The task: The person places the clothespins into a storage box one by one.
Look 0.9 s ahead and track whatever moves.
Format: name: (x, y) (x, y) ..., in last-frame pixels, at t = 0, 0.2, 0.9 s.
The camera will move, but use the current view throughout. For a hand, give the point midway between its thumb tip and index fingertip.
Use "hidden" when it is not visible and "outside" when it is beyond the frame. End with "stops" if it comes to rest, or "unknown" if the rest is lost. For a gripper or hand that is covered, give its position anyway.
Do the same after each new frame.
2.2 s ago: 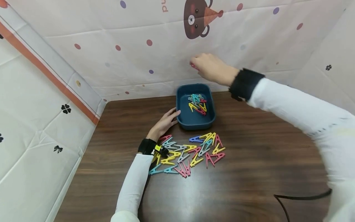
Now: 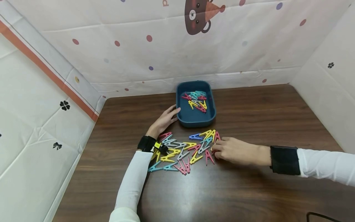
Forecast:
red clothespin: (216, 155) (212, 133) (201, 82)
right hand: (220, 160) (209, 146) (199, 79)

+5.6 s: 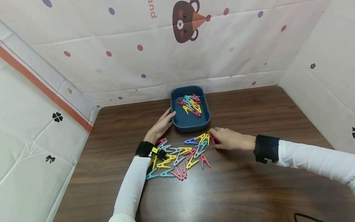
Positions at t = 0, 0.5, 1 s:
red clothespin: (214, 139) (206, 100) (197, 58)

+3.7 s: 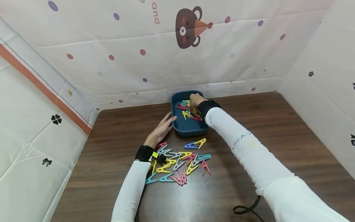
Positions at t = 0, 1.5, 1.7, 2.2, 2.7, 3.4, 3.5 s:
turquoise clothespin: (204, 158) (204, 158) (203, 158) (197, 64) (189, 102) (189, 103) hidden
right hand: (192, 107) (207, 161) (207, 159) (200, 67) (191, 103) (190, 87) (190, 110)

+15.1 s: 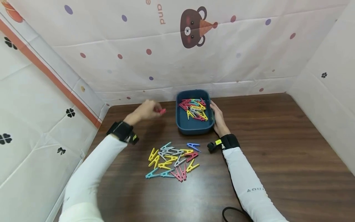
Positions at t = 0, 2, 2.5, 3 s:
yellow clothespin: (153, 154) (152, 155) (152, 124) hidden
left hand: (162, 114) (154, 157) (153, 127) unknown

